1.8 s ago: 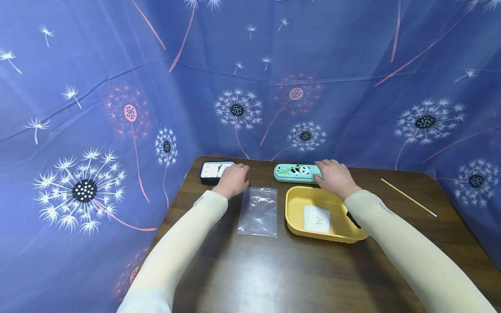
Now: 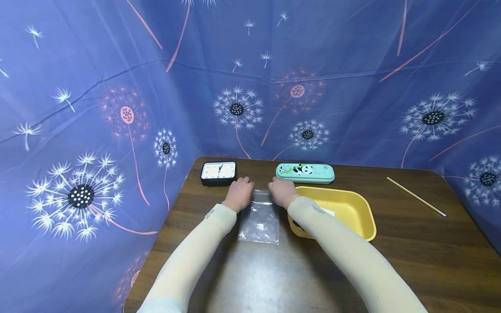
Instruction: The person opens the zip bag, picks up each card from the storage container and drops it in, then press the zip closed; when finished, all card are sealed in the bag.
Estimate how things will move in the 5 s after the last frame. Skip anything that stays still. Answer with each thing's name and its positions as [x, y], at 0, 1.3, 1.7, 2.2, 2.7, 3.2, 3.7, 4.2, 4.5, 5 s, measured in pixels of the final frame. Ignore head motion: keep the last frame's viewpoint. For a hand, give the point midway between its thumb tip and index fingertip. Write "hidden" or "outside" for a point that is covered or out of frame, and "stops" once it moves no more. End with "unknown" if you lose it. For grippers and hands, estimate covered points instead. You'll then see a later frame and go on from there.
clear plastic zip bag: [260, 217] [271, 189] [269, 199] [267, 197] [268, 198] [268, 193] [269, 191] [269, 195] stops
left hand: [254, 191] [262, 171] [265, 177] [257, 180] [271, 192] [272, 195] [272, 197] [269, 197] [271, 197] [272, 201]
right hand: [280, 193] [285, 183] [282, 195] [284, 200] [285, 202] [283, 205] [278, 205] [275, 202] [273, 195] [277, 197]

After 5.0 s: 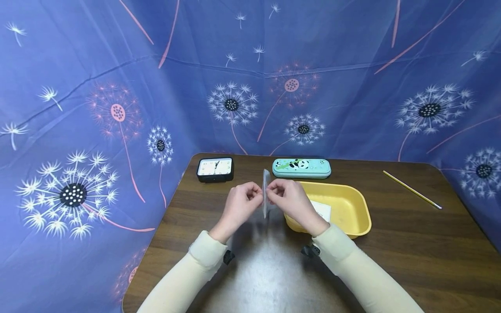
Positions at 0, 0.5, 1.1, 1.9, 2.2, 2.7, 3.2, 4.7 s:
clear plastic zip bag: [265, 194] [266, 194] [267, 194] [264, 197] [262, 198] [260, 192] [263, 196] [276, 200]
left hand: [267, 197] [263, 197] [251, 197] [261, 181] [260, 182] [251, 180] [247, 186] [268, 199]
right hand: [271, 193] [279, 194] [291, 194] [277, 200] [276, 199] [276, 201] [287, 200] [300, 200]

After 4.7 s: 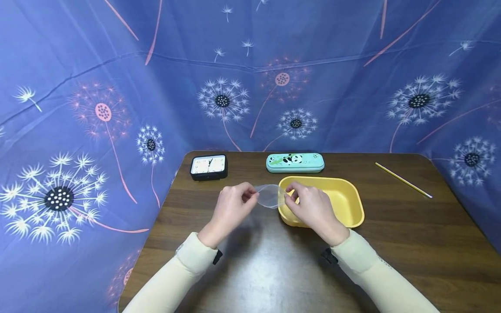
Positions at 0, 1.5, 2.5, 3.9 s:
right hand: [293, 195] [322, 195] [315, 204] [327, 191]

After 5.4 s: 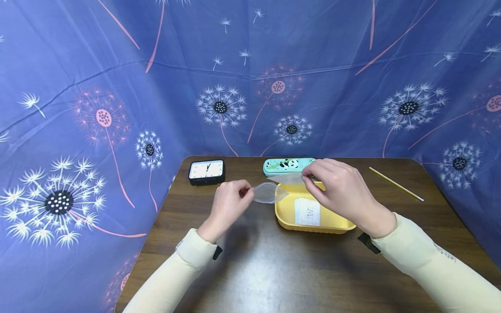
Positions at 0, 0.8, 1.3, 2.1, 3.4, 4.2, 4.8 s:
white paper card: [288, 179] [273, 190] [269, 191] stops
right hand: [312, 178] [291, 192] [281, 194] [275, 195] [309, 186] [317, 207] [315, 208]

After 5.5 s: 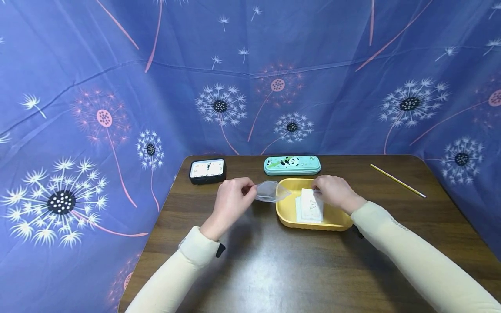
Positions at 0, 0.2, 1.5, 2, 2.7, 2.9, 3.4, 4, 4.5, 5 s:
white paper card: [312, 205] [312, 203] [285, 168] [272, 185] [269, 190] [269, 190] [266, 190] [265, 190] hidden hidden
right hand: [321, 194] [323, 193] [311, 167] [298, 183] [286, 194] [284, 194] [280, 197] [282, 193] [301, 185] [316, 193]

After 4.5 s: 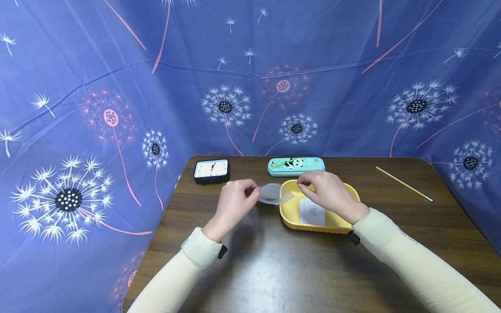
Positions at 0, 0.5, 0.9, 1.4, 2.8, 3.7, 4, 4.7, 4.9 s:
white paper card: [313, 213] [313, 213] [313, 213] [314, 213] [318, 210] [305, 186] [298, 175] [281, 172] [282, 166]
right hand: [305, 186] [320, 195] [322, 204] [321, 210] [327, 198] [321, 185] [317, 176] [305, 184] [304, 184]

